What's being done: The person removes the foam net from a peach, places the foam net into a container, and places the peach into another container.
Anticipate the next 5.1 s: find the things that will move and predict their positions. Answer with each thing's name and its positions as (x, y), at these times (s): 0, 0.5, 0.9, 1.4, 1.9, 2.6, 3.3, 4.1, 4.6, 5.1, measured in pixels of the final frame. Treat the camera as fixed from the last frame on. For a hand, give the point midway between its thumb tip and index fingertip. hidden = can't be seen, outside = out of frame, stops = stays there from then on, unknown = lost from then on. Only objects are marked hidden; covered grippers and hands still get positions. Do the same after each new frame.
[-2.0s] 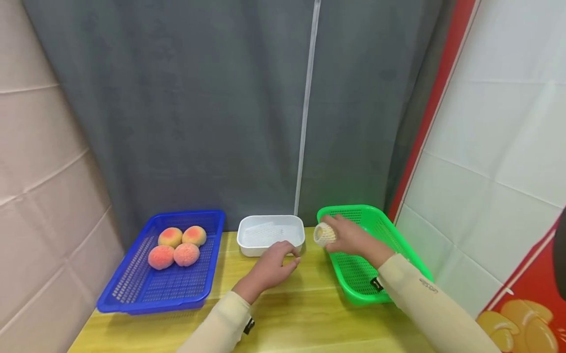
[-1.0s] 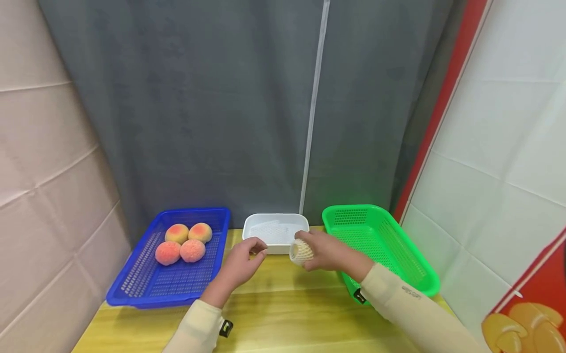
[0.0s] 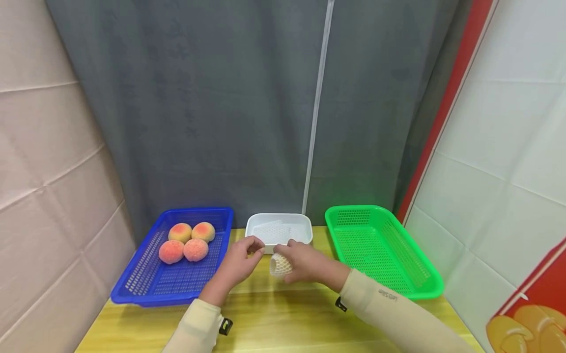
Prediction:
yellow-pink peach: (283, 265) (279, 276) (277, 278) (278, 279) (285, 275) (285, 275) (284, 275) (286, 263) stops
white foam net: (280, 265) (277, 277) (275, 279) (275, 280) (282, 276) (282, 276) (282, 276) (283, 264) stops
left hand: (263, 252) (268, 256) (267, 256) (268, 257) (267, 259) (267, 264) (264, 271) (261, 266) (267, 263) (271, 264)
right hand: (280, 270) (278, 280) (276, 282) (274, 282) (285, 268) (290, 266) (282, 276) (281, 266) stops

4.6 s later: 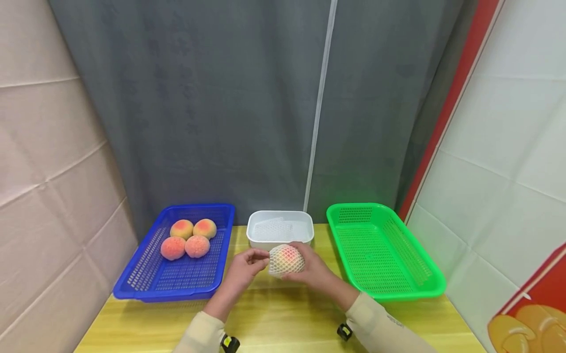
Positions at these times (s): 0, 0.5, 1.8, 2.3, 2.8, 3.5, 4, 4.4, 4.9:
yellow-pink peach: (288, 259) (287, 259) (281, 263) (279, 262) (275, 260) stops
white foam net: (286, 260) (286, 259) (283, 262) (284, 261) (285, 261) (287, 261) (291, 259) (291, 253) (291, 228)
right hand: (283, 264) (282, 265) (275, 270) (277, 268) (285, 268) (291, 270) (294, 260) (296, 254) (297, 227)

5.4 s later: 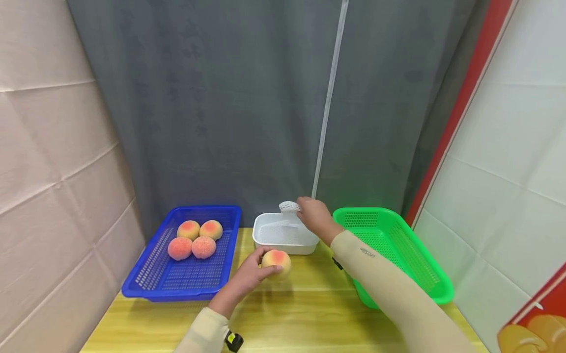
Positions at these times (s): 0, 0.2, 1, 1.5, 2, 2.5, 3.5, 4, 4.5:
white foam net: (290, 211) (288, 209) (286, 220) (285, 225) (287, 228) (288, 227) (294, 225) stops
right hand: (297, 211) (296, 210) (290, 222) (287, 227) (290, 236) (290, 236) (298, 232) (302, 255) (303, 267)

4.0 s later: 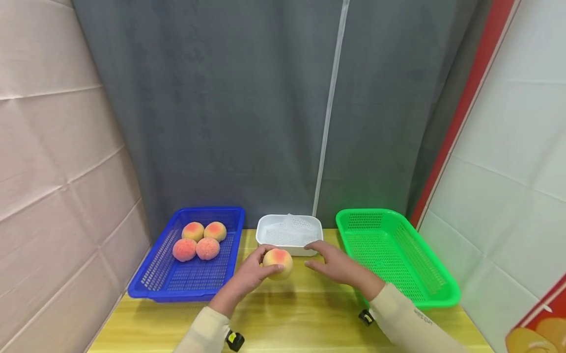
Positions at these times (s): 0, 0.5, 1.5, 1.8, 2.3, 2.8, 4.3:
yellow-pink peach: (278, 262) (279, 264) (262, 262) (244, 256) (225, 253) (208, 251) (182, 253)
left hand: (280, 261) (281, 262) (264, 260) (246, 255) (225, 250) (210, 247) (180, 250)
right hand: (305, 257) (305, 269) (303, 276) (304, 276) (304, 277) (304, 277) (304, 283)

